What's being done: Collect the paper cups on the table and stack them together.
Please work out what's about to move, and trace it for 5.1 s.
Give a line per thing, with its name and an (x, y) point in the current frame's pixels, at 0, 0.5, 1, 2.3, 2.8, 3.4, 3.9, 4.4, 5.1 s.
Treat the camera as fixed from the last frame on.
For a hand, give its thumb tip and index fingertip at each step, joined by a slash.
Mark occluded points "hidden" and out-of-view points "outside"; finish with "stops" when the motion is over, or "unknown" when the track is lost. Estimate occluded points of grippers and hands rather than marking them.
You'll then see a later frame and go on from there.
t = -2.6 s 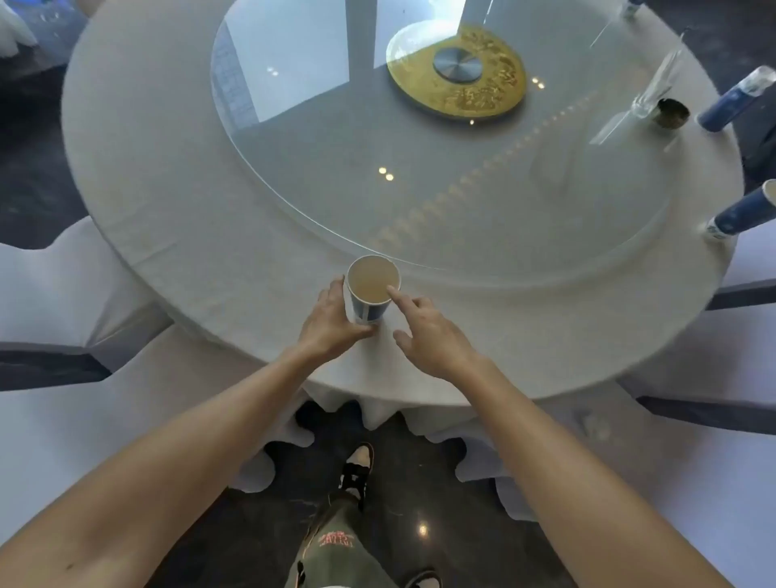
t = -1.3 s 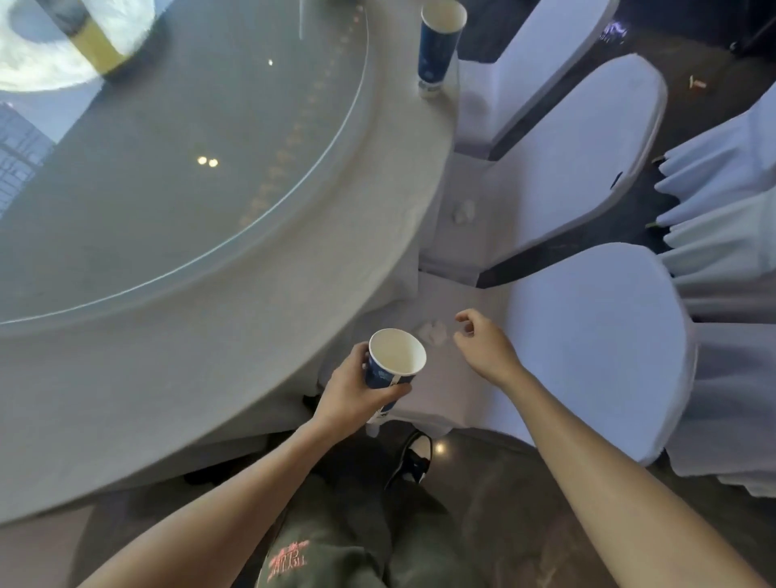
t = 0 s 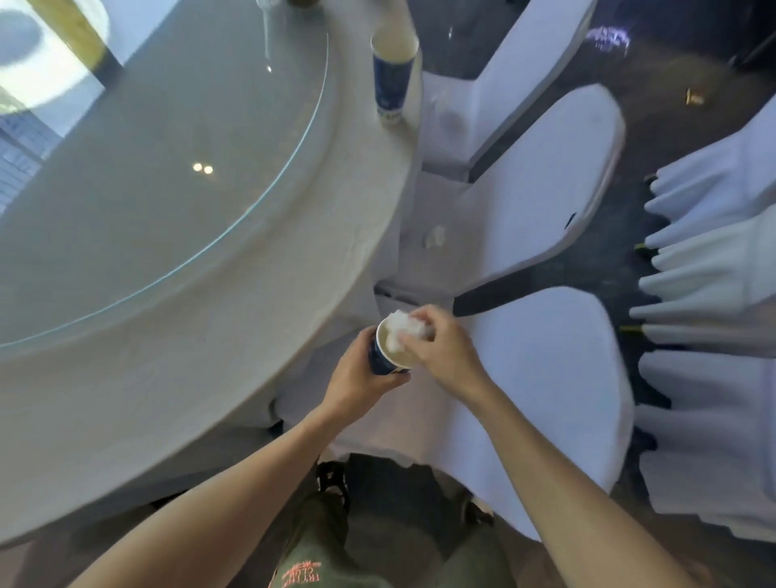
blue paper cup: (390, 346) (527, 380) (515, 329) (432, 240) (449, 230) (452, 168) (468, 151) (463, 106) outside
blue paper cup: (393, 70) (393, 70) (393, 70) (393, 70) (393, 70) (393, 70) (387, 78) (467, 95) (528, 62)
crumpled white tissue: (435, 238) (435, 238) (435, 238) (435, 238) (456, 222) (448, 161) (462, 147) (455, 105) hidden
left hand: (410, 376)/(389, 332) (561, 409)/(521, 368) (555, 344)/(496, 322) (451, 233)/(418, 248) (470, 224)/(434, 237) (477, 162)/(434, 171) (491, 145)/(444, 154) (489, 94)/(446, 116) outside
right hand: (402, 330)/(410, 321) (578, 400)/(555, 391) (593, 293)/(565, 278) (447, 233)/(420, 236) (460, 216)/(455, 215) (453, 115)/(439, 112) (404, 77)/(368, 40) (482, 80)/(450, 44) (548, 51)/(504, 7)

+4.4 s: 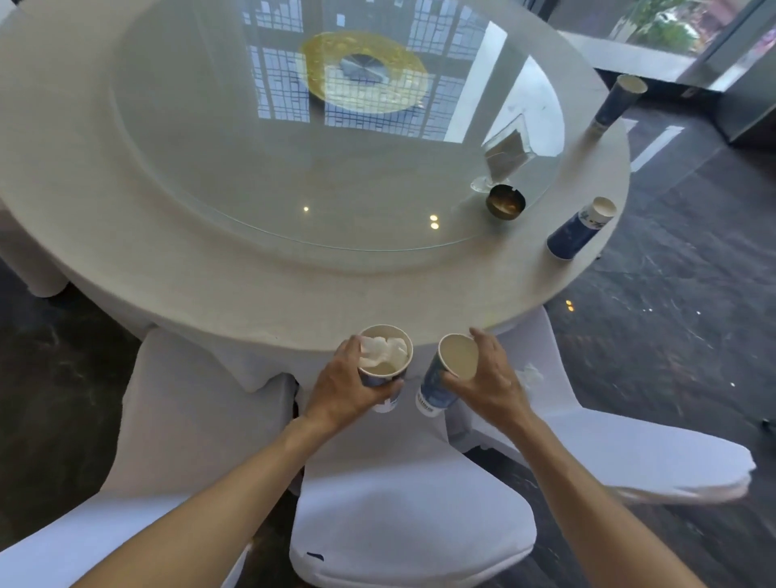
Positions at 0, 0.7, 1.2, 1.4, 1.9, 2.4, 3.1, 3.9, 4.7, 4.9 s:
blue paper cup: (384, 361) (528, 341) (682, 396) (701, 372) (676, 316) (555, 332) (518, 364) (656, 331) (745, 321) (690, 302)
blue paper cup: (446, 373) (521, 432) (605, 462) (626, 449) (637, 361) (537, 356) (504, 384) (623, 344) (711, 345) (667, 322)
crumpled white tissue: (382, 353) hidden hidden hidden hidden (561, 337) (519, 367) hidden hidden hidden
crumpled white tissue: (530, 377) (530, 377) (530, 377) (530, 377) (530, 377) (530, 377) (522, 402) (665, 326) hidden hidden
left hand: (405, 383)/(372, 350) (556, 363)/(514, 315) (708, 408)/(658, 335) (733, 382)/(682, 308) (682, 355)/(629, 293) (569, 368)/(542, 335) (529, 389)/(506, 362) (662, 362)/(640, 319) (757, 350)/(725, 316) (710, 324)/(675, 300)
right hand: (445, 377)/(472, 331) (523, 446)/(551, 374) (632, 470)/(646, 393) (655, 448)/(652, 371) (671, 339)/(678, 291) (581, 336)/(578, 316) (533, 400)/(524, 396) (667, 331)/(668, 324) outside/(733, 352) (754, 286)/(711, 308)

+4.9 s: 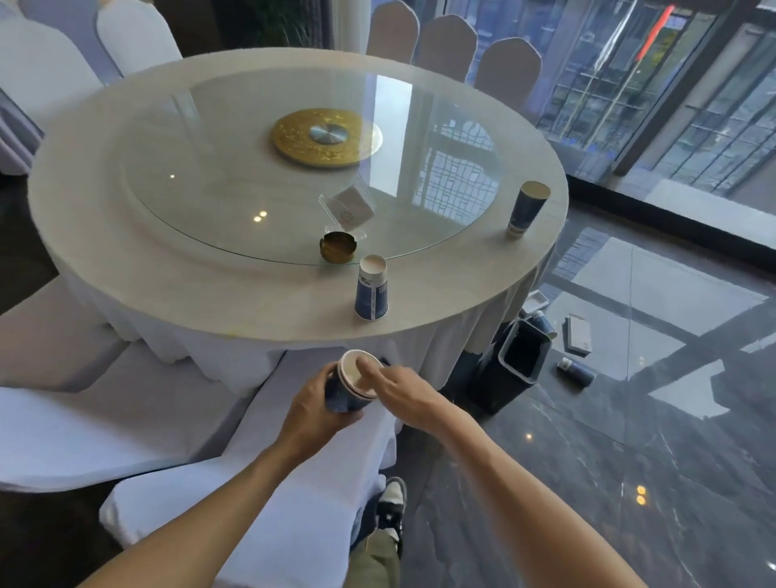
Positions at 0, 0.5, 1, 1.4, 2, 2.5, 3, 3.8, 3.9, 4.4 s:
blue paper cup: (358, 373) (336, 308) (346, 293) (386, 252) (509, 224) (513, 232) (495, 198) (521, 149) (541, 147) (609, 196)
blue paper cup: (343, 392) (332, 325) (345, 310) (397, 272) (528, 237) hidden hidden hidden hidden hidden
blue paper cup: (371, 289) (371, 289) (382, 294) (442, 300) (528, 281) (526, 268) (503, 229) (532, 177) (553, 176) (611, 218)
blue paper cup: (527, 209) (527, 209) (527, 209) (527, 209) (527, 209) (527, 209) (527, 209) (562, 217) (571, 223) (606, 240)
left hand: (364, 408)/(345, 365) (351, 334)/(319, 310) (366, 316)/(333, 294) (418, 271)/(381, 255) (544, 247)/(520, 230) (545, 250)/(512, 234) (520, 211)/(491, 193) (546, 158)/(520, 145) (563, 156)/(536, 143) (626, 200)/(603, 187)
right hand: (355, 356)/(363, 385) (370, 287)/(349, 244) (408, 286)/(394, 269) (467, 314)/(467, 297) (547, 297)/(544, 276) (554, 275)/(546, 257) (532, 200)/(556, 173) (560, 218)/(574, 204) (569, 222)/(581, 208) (604, 228)/(619, 216)

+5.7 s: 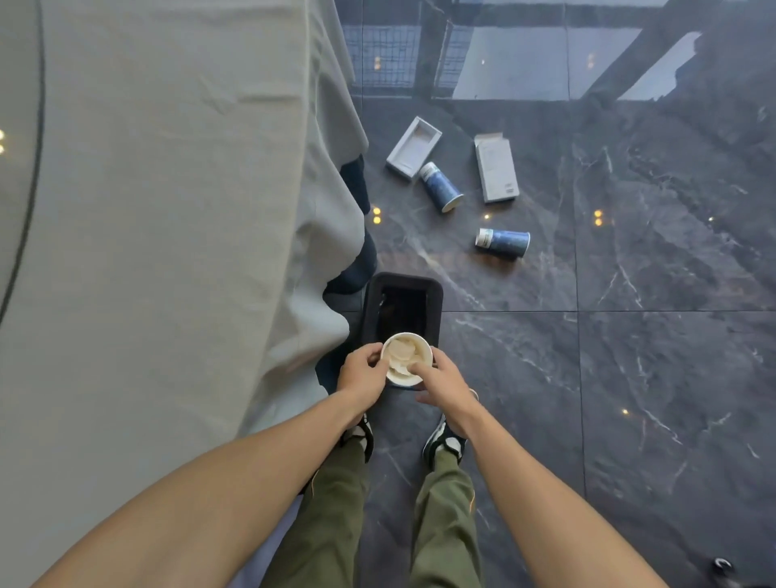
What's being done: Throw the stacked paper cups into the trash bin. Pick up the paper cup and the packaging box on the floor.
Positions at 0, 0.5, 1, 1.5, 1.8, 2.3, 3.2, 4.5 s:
blue paper cup: (405, 358) (395, 319) hidden hidden hidden hidden hidden hidden
blue paper cup: (441, 187) (441, 187) (441, 187) (441, 187) (441, 187) (441, 187) (440, 181) (448, 167)
blue paper cup: (503, 242) (503, 242) (503, 242) (503, 242) (503, 242) (503, 242) (503, 236) (492, 143)
left hand: (384, 363)/(390, 350) (381, 362)/(372, 340) (505, 287)/(466, 238) (695, 186)/(615, 148) (681, 88)/(610, 78) (597, 46)/(541, 22) (450, 191)/(463, 174) (469, 169)/(452, 153)
right hand: (410, 369)/(408, 357) (431, 359)/(433, 337) (566, 296)/(569, 258) (767, 200)/(769, 138) (753, 104)/outside (660, 40)/(682, 5) (513, 224)/(532, 220) (502, 139)/(504, 132)

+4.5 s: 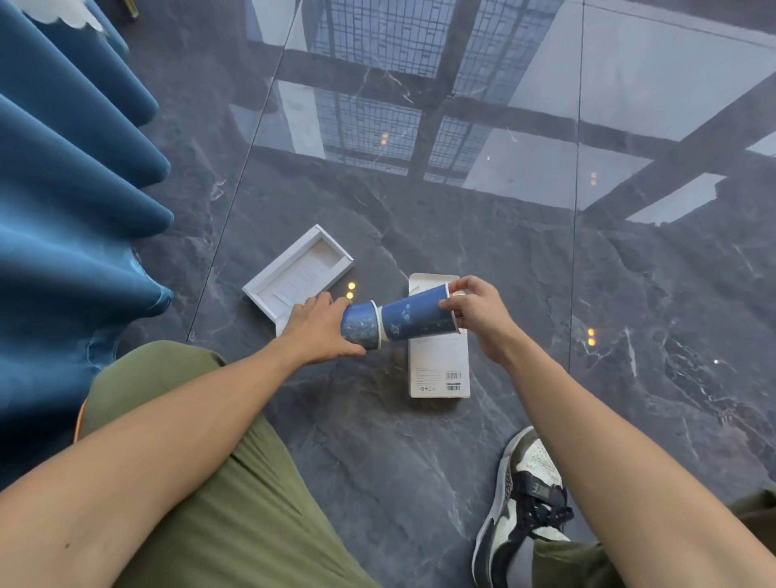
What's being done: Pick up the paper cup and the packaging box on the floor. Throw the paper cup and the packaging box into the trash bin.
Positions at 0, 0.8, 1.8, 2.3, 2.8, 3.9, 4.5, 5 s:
blue paper cup: (346, 325) (305, 285) (290, 252) (307, 265) (378, 315) (424, 289) hidden hidden
blue paper cup: (416, 315) (319, 272) (296, 228) (310, 216) (385, 268) (399, 198) hidden hidden
white open box tray: (298, 274) (298, 274) (342, 324) (385, 290) (439, 342) (500, 276) hidden hidden
white packaging box: (438, 348) (438, 348) (438, 348) (438, 348) (438, 348) (453, 281) hidden hidden
left hand: (368, 350)/(350, 307) (322, 308)/(291, 279) (309, 269)/(273, 233) (327, 249)/(295, 234) (400, 299)/(379, 294) (423, 222)/(451, 270) unknown
right hand: (440, 308)/(444, 296) (325, 268)/(316, 267) (371, 333)/(365, 315) (411, 310)/(414, 304) (457, 361)/(466, 356) (497, 323)/(508, 314) unknown

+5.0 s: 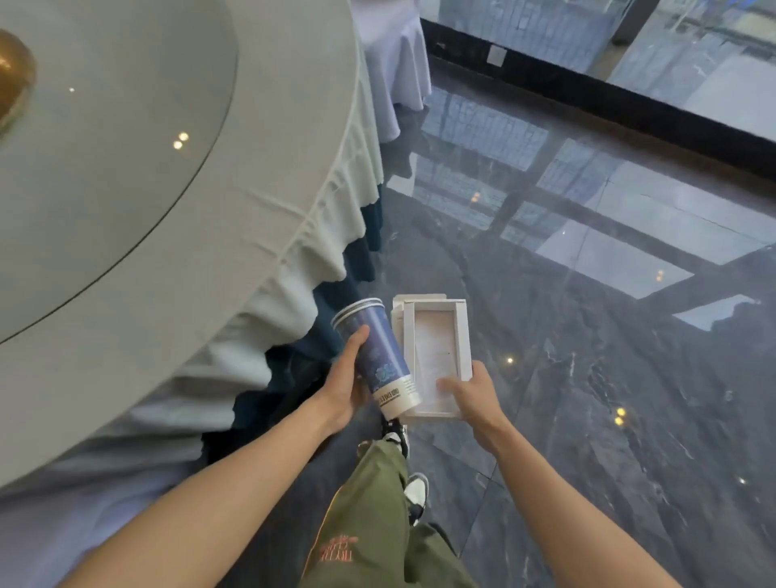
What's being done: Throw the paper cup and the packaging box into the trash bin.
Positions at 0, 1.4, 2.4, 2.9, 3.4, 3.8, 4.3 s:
blue paper cup: (378, 359) (268, 436) hidden hidden hidden hidden hidden
white open box tray: (435, 358) (249, 443) (223, 415) (217, 411) (240, 412) stops
white packaging box: (409, 352) (321, 455) (258, 440) (266, 439) (279, 447) (302, 432) (316, 424)
left hand: (368, 334)/(378, 345) (295, 424)/(292, 441) (234, 425)/(230, 428) (240, 422)/(240, 428) (253, 430)/(257, 443) (264, 436)/(269, 439) (277, 436)/(282, 432)
right hand: (440, 391)/(449, 374) (321, 490)/(340, 483) (299, 441)/(308, 452) (289, 436)/(294, 450) (276, 459)/(279, 463) (296, 424)/(306, 430) (304, 422)/(318, 424)

